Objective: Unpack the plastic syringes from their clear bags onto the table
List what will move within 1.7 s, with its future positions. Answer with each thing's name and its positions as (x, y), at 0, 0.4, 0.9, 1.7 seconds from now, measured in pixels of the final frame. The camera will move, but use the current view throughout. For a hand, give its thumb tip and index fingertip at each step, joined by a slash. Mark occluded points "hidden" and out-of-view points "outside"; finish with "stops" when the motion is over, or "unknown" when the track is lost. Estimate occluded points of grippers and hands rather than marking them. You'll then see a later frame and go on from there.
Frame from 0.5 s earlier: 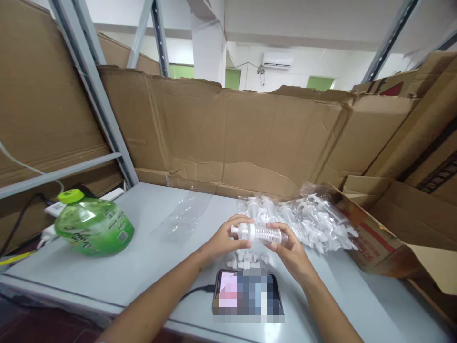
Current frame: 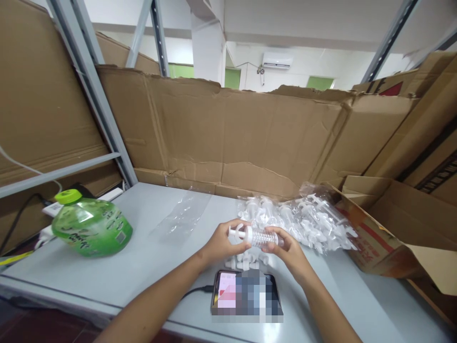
white plastic plunger cap: (241, 233) (240, 230) (222, 202) (218, 188)
clear ribbed syringe barrel: (266, 237) (264, 235) (278, 225) (276, 228)
left hand: (250, 245)/(250, 227) (250, 238)/(249, 226) (230, 206)/(226, 195) (221, 186)/(218, 182)
right hand: (270, 242)/(267, 231) (266, 243)/(268, 230) (286, 227)/(287, 222) (279, 232)/(281, 224)

